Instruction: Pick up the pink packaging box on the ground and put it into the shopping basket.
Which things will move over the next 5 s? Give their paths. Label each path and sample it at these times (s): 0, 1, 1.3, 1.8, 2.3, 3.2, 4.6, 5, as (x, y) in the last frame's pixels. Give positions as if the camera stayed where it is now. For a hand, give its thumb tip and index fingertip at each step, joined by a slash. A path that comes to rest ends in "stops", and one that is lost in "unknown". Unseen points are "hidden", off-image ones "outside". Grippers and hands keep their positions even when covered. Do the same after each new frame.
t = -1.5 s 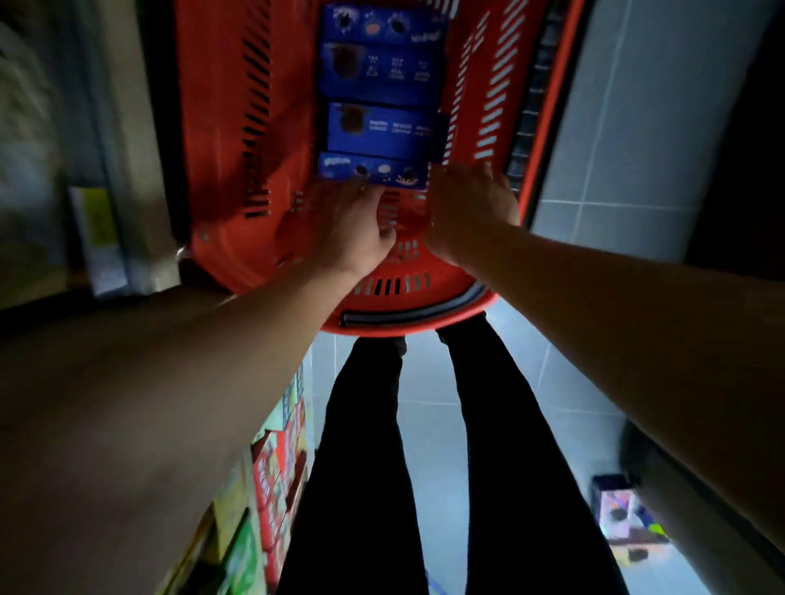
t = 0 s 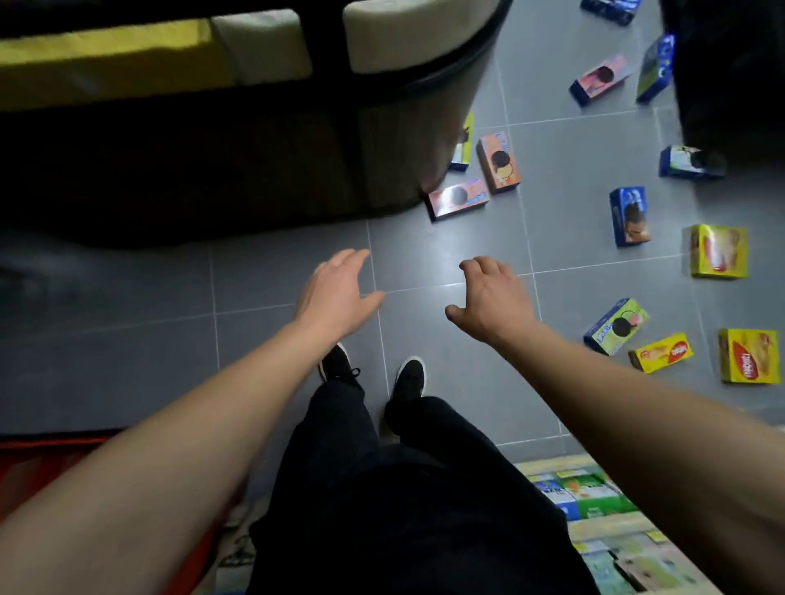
pink Oreo box: (457, 198) (457, 198) (457, 198) (457, 198) (464, 199) (566, 192) (333, 350) (224, 430)
left hand: (379, 290)/(362, 247) (523, 158)/(507, 139) (518, 178)/(498, 165) (462, 213)/(444, 209) (453, 204)/(445, 208) (567, 172)/(532, 166) (340, 395)/(304, 377) (239, 470)/(214, 472)
right hand: (449, 303)/(466, 267) (574, 168)/(583, 151) (552, 182)/(555, 169) (487, 211)/(494, 201) (482, 205)/(488, 203) (601, 195)/(598, 184) (364, 327)/(323, 317) (244, 399)/(206, 401)

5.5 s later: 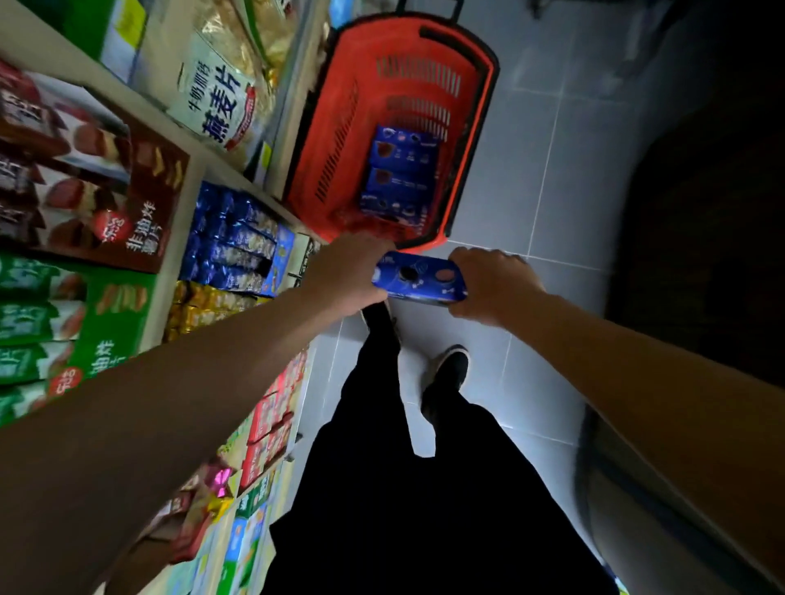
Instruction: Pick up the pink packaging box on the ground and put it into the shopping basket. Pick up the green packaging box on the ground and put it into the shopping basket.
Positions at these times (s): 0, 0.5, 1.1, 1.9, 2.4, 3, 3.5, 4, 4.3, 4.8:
pink Oreo box: (418, 277) (376, 192) (374, 207) (384, 220) (387, 218) (387, 218) hidden hidden hidden hidden
left hand: (383, 292)/(386, 274) (347, 202)/(355, 174) (354, 209)/(361, 198) (366, 224)/(373, 198) (379, 211)/(377, 193) (476, 270)/(502, 241) (515, 572)/(563, 561) outside outside outside
right hand: (452, 303)/(452, 268) (399, 209)/(406, 180) (398, 216)/(395, 196) (399, 227)/(393, 203) (403, 214)/(404, 184) (486, 317)/(531, 300) outside outside outside outside

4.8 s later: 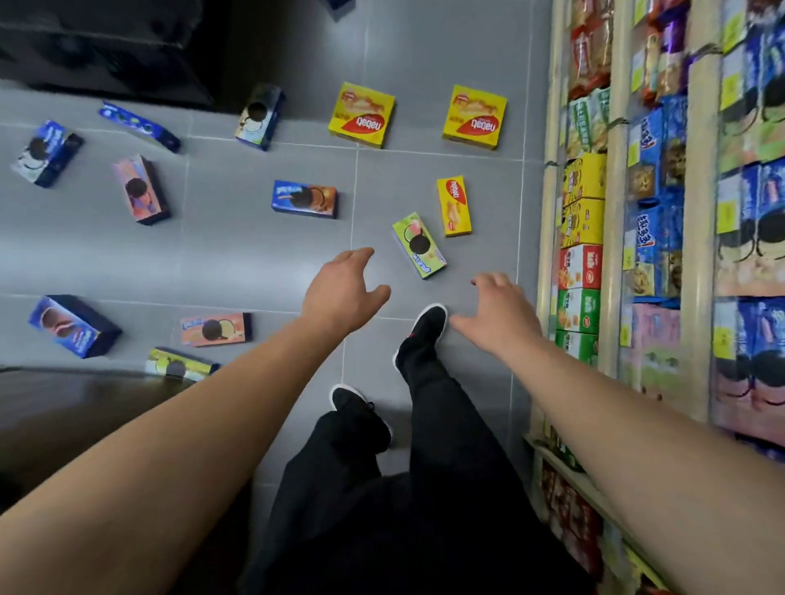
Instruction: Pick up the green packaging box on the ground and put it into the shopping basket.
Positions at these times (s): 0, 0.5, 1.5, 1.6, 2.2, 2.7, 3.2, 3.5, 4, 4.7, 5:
green Oreo box: (420, 244) (420, 244) (423, 247) (425, 247) (464, 208) (464, 227) (512, 404) outside outside outside outside
left hand: (384, 283)/(368, 245) (420, 222)/(411, 200) (408, 232)/(407, 224) (407, 233)/(408, 226) (436, 181)/(431, 177) (467, 172)/(449, 158) (479, 369)/(530, 365) outside outside outside outside
right hand: (453, 311)/(475, 277) (456, 252)/(472, 246) (428, 254)/(436, 265) (430, 257)/(437, 263) (487, 215)/(509, 220) (482, 287)/(505, 257) (487, 436)/(538, 427) outside outside outside outside

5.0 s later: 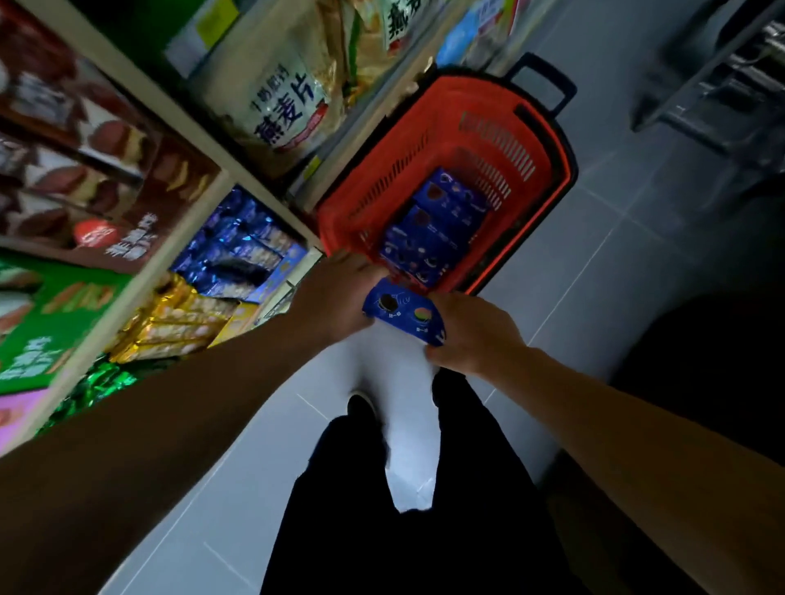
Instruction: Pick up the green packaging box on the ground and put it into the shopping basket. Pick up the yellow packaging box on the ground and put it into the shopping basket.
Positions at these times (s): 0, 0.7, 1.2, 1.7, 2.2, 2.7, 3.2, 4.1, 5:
green Oreo box: (405, 312) (404, 254) (397, 267) stops
left hand: (369, 320)/(382, 280) (381, 249)/(394, 239) (385, 251)/(393, 249) (391, 262)/(392, 248) (390, 276)/(381, 256) (290, 500)/(240, 474) outside outside outside
right hand: (424, 348)/(431, 309) (414, 275)/(423, 246) (406, 283)/(412, 261) (415, 278)/(427, 258) (426, 289)/(433, 252) (338, 483)/(308, 426) outside outside outside

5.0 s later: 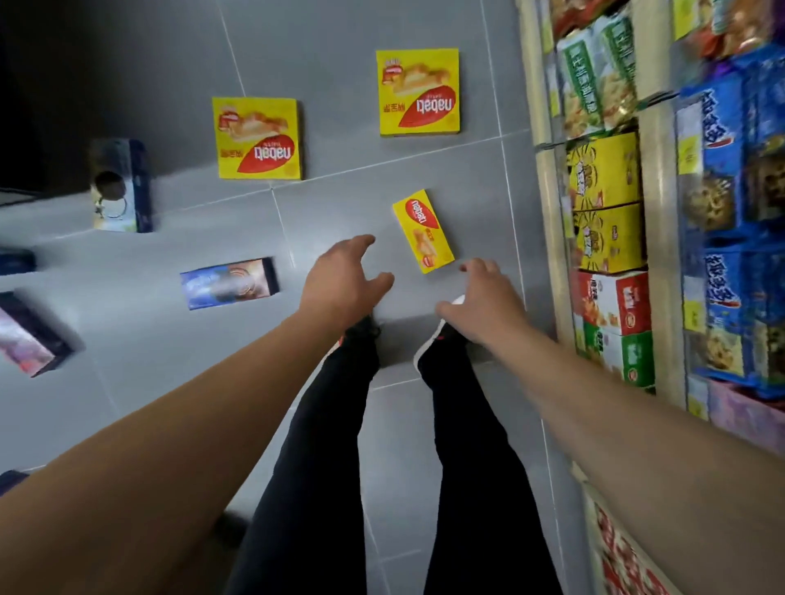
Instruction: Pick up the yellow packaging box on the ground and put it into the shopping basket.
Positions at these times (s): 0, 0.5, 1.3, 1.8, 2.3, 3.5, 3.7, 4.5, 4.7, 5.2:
small yellow Nabati wafer box: (423, 231) (421, 226) (439, 280) (513, 376) outside outside outside outside outside outside
left hand: (388, 270)/(371, 231) (401, 246)/(409, 202) (412, 273)/(439, 232) (467, 441)/(569, 321) outside outside outside outside outside outside
right hand: (438, 304)/(462, 271) (415, 263)/(443, 230) (457, 300)/(475, 243) (539, 471)/(613, 420) outside outside outside outside outside outside

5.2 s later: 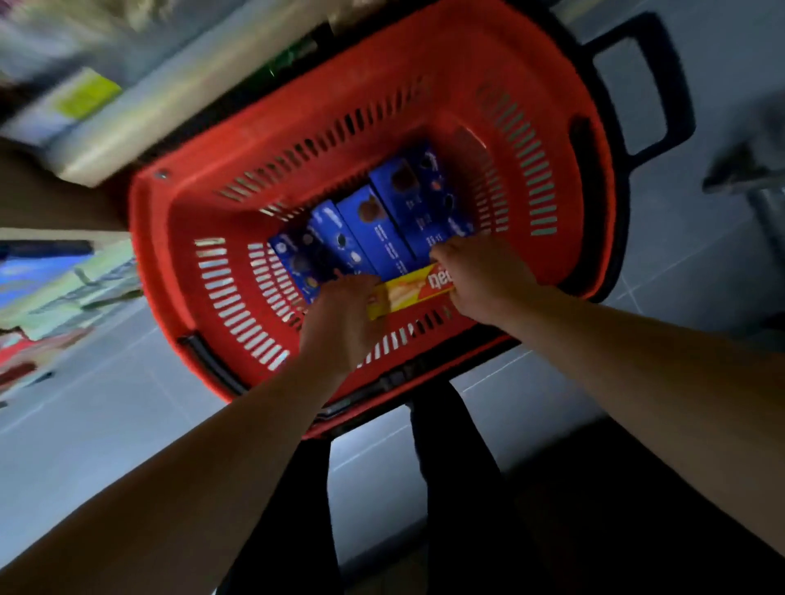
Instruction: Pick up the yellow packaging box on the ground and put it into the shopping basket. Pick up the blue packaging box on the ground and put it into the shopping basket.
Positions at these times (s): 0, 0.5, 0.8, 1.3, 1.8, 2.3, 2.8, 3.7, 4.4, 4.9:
small yellow Nabati wafer box: (411, 290) (443, 267) (442, 274) hidden hidden hidden hidden hidden hidden hidden
left hand: (378, 325)/(381, 303) (426, 286)/(425, 266) (414, 293)/(405, 279) outside/(201, 550) outside outside outside outside outside outside
right hand: (460, 286)/(438, 259) (470, 266)/(461, 252) (476, 273)/(473, 256) (319, 555)/(309, 449) outside outside outside outside outside outside

